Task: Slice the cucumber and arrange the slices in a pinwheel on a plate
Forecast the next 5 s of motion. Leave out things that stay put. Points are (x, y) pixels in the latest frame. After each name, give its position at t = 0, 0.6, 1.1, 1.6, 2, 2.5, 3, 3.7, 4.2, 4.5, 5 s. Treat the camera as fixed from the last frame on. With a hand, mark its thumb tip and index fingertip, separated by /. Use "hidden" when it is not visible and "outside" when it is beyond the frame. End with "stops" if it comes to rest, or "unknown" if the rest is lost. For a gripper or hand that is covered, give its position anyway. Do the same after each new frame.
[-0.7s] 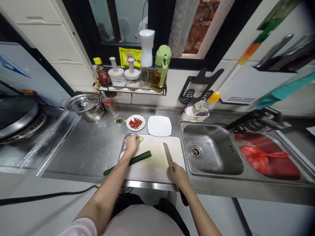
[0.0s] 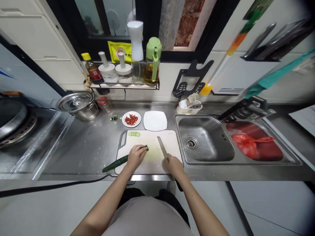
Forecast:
kitchen knife with black handle: (165, 155) (154, 155) (153, 154) (153, 154) (152, 152) (152, 152) (153, 156) (154, 157) (151, 153) (150, 152) (152, 156)
right hand: (168, 159)/(167, 159) (157, 158)/(156, 158) (156, 158)/(155, 158) (156, 158)/(154, 158) (154, 157)/(154, 156) (155, 157)/(154, 157) (156, 161)/(155, 160) (157, 163)/(155, 162) (154, 157)/(152, 156) (154, 157)/(152, 156) (156, 160)/(154, 160)

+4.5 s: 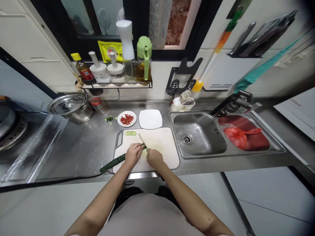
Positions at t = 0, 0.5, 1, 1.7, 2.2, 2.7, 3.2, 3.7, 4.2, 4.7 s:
kitchen knife with black handle: (147, 150) (149, 153) (148, 152) (149, 153) (147, 149) (150, 152) (157, 148) (157, 150) (156, 151) (159, 152)
thin cucumber slice: hidden hidden hidden hidden hidden hidden hidden (151, 148) (150, 149) (141, 138)
left hand: (142, 148)/(145, 147) (142, 148)/(145, 147) (143, 148)/(145, 147) (142, 148)/(145, 147) (142, 148)/(145, 147) (142, 146)/(143, 144) (152, 148)/(151, 141) (152, 149)/(151, 147) (151, 149)/(151, 149) (139, 136)/(139, 136)
right hand: (150, 154)/(149, 154) (152, 157)/(151, 158) (151, 156)/(149, 156) (152, 157)/(150, 157) (150, 154)/(148, 152) (153, 155)/(152, 155) (161, 151)/(159, 148) (162, 153)/(160, 150) stops

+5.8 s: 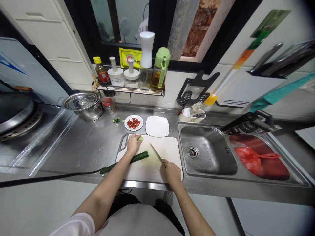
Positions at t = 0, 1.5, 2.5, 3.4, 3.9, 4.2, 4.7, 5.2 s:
kitchen knife with black handle: (162, 162) (155, 161) (152, 160) (153, 161) (151, 159) (152, 163) (151, 159) (152, 163)
left hand: (141, 140)/(140, 137) (145, 155)/(147, 153) stops
right hand: (166, 165)/(163, 162) (158, 164)/(157, 163) (154, 164)/(154, 164) (155, 167)/(154, 167) (154, 166)/(153, 165) (155, 169)/(154, 168) (153, 165)/(152, 164) (155, 168)/(153, 168)

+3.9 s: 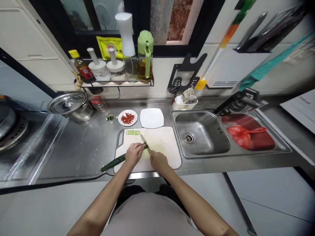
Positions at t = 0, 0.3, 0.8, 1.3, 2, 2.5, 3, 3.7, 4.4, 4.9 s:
kitchen knife with black handle: (150, 150) (151, 153) (149, 150) (151, 154) (149, 152) (151, 155) (148, 149) (149, 152) (155, 149) (158, 148)
left hand: (143, 148)/(145, 146) (143, 148)/(145, 146) (143, 148)/(145, 146) (143, 148)/(145, 146) (143, 148)/(145, 146) (143, 148)/(145, 146) (143, 147)/(145, 146) (143, 147)/(145, 146) (143, 148)/(145, 146) (144, 140)/(144, 137)
right hand: (153, 156)/(152, 155) (154, 158)/(153, 158) (152, 155)/(151, 154) (154, 158)/(153, 158) (152, 156)/(150, 155) (154, 160)/(153, 160) (151, 153)/(150, 153) (153, 156)/(151, 156) (157, 152)/(157, 153) (162, 153)/(161, 146)

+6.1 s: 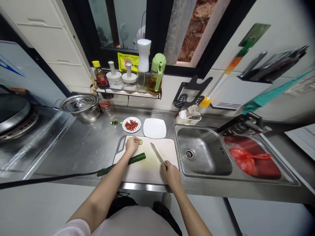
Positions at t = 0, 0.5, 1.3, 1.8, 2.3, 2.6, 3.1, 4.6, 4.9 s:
kitchen knife with black handle: (163, 161) (163, 161) (162, 159) (162, 160) (158, 160) (153, 162) (150, 161) (149, 163) (150, 164)
left hand: (139, 142)/(139, 141) (139, 141)/(140, 140) (122, 134)/(123, 132) (142, 158)/(144, 155) (141, 156)/(144, 153) stops
right hand: (164, 165)/(164, 165) (165, 164)/(165, 165) (164, 163)/(165, 164) (163, 162)/(164, 163) (161, 163)/(160, 164) (155, 165)/(155, 165) (152, 164)/(152, 165) (152, 168)/(151, 168) (153, 170)/(152, 170)

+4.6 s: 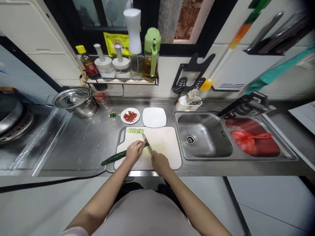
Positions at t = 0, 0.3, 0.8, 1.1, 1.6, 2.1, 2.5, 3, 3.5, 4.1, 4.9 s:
kitchen knife with black handle: (151, 151) (152, 153) (150, 149) (151, 150) (150, 149) (150, 151) (150, 151) (149, 150) (149, 150) (152, 154) (158, 151)
right hand: (154, 156)/(154, 156) (155, 158)/(155, 158) (153, 154)/(152, 153) (153, 154)/(152, 154) (153, 154)/(152, 154) (153, 155)/(152, 154) (153, 155)/(152, 155) (152, 154)/(151, 154) (152, 154)/(151, 153) (155, 159)/(154, 158) (161, 156)/(160, 153)

